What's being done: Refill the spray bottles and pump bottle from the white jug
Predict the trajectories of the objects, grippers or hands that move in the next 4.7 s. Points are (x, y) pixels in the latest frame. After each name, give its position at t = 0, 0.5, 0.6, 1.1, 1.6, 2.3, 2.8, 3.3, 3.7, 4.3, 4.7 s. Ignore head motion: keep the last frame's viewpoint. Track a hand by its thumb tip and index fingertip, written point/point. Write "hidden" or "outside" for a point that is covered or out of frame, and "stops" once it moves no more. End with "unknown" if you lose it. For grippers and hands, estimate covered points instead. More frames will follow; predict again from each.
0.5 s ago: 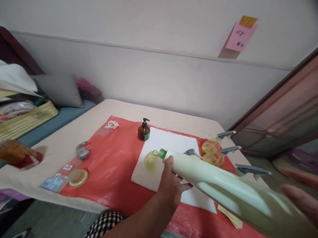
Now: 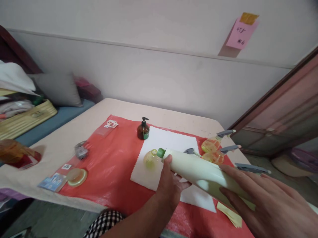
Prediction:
white jug with green spout: (216, 181) (209, 173) (208, 174) (206, 172) (206, 171) (204, 170) (203, 169) stops

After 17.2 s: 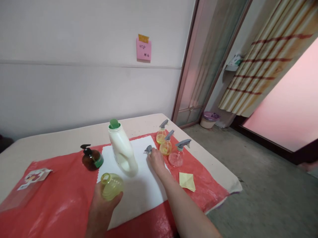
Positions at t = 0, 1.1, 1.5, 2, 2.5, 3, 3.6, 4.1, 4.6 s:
yellow translucent spray bottle: (111, 186) (134, 180) (132, 180) (132, 180) (130, 179) (128, 180) (137, 197) (143, 199) (130, 187)
grey trigger spray head: (149, 150) (136, 149) (134, 154) (131, 156) (131, 154) (130, 152) (133, 155) (136, 162) (119, 156)
left hand: (120, 188)/(108, 180) (137, 192)/(130, 174) (136, 192)/(129, 174) (136, 191)/(130, 174) (134, 188)/(127, 175) (138, 180)/(128, 174) (145, 212)/(140, 181) (152, 209)/(147, 183) (139, 193)/(129, 172)
right hand: (149, 152)/(150, 152) (136, 165)/(135, 155) (134, 170)/(133, 160) (133, 170)/(130, 159) (129, 171)/(132, 162) (121, 169)/(132, 161) (145, 162)/(137, 156) (137, 176)/(130, 149) (132, 169)/(135, 136)

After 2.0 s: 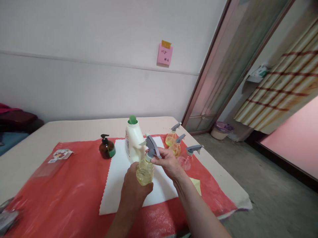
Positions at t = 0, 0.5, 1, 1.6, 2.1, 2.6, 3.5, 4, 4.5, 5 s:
yellow translucent spray bottle: (145, 171) (143, 170) (142, 170) (151, 184) (154, 189) (142, 177) (142, 184) (144, 192) (202, 168) (202, 164)
grey trigger spray head: (152, 147) (152, 147) (150, 145) (153, 148) (157, 153) (138, 147) (146, 146) (150, 152) (225, 131) (217, 152)
left hand: (148, 181)/(143, 166) (146, 178)/(141, 166) (151, 172)/(142, 165) (160, 196)/(155, 172) (164, 198)/(159, 176) (152, 183)/(143, 164) (150, 189)/(145, 168) (153, 202)/(150, 184) (143, 172)/(136, 161) (140, 170)/(135, 164)
right hand: (151, 161)/(148, 151) (147, 160)/(149, 154) (140, 158)/(148, 153) (162, 155)/(153, 150) (157, 165)/(149, 143) (154, 158)/(153, 133) (139, 163)/(147, 156) (150, 171)/(142, 168) (213, 143)/(209, 140) (207, 150)/(209, 153)

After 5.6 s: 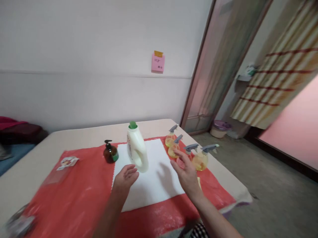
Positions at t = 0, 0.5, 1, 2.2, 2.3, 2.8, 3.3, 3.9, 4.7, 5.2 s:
white jug with green spout: (137, 147) (137, 147) (137, 147) (137, 147) (137, 147) (137, 147) (147, 141) (176, 164) (171, 168) (170, 169)
dark round pump bottle: (111, 154) (111, 154) (113, 152) (132, 177) (130, 175) (128, 176) (127, 180) stops
black pump head: (108, 143) (108, 143) (108, 142) (171, 146) (166, 152) (153, 155) stops
left hand: (139, 170)/(135, 167) (117, 164)/(108, 163) (119, 152)/(107, 147) (138, 182)/(127, 170) (135, 182)/(123, 168) (134, 177)/(116, 164) (130, 171)/(114, 163) (157, 166)/(145, 161) (143, 162)/(145, 163) (140, 165)/(149, 162)
right hand: (173, 160)/(174, 152) (144, 172)/(141, 167) (146, 171)/(142, 169) (168, 147)/(167, 145) (163, 151)/(165, 150) (151, 159)/(152, 153) (151, 151)/(152, 149) (183, 159)/(177, 149) unknown

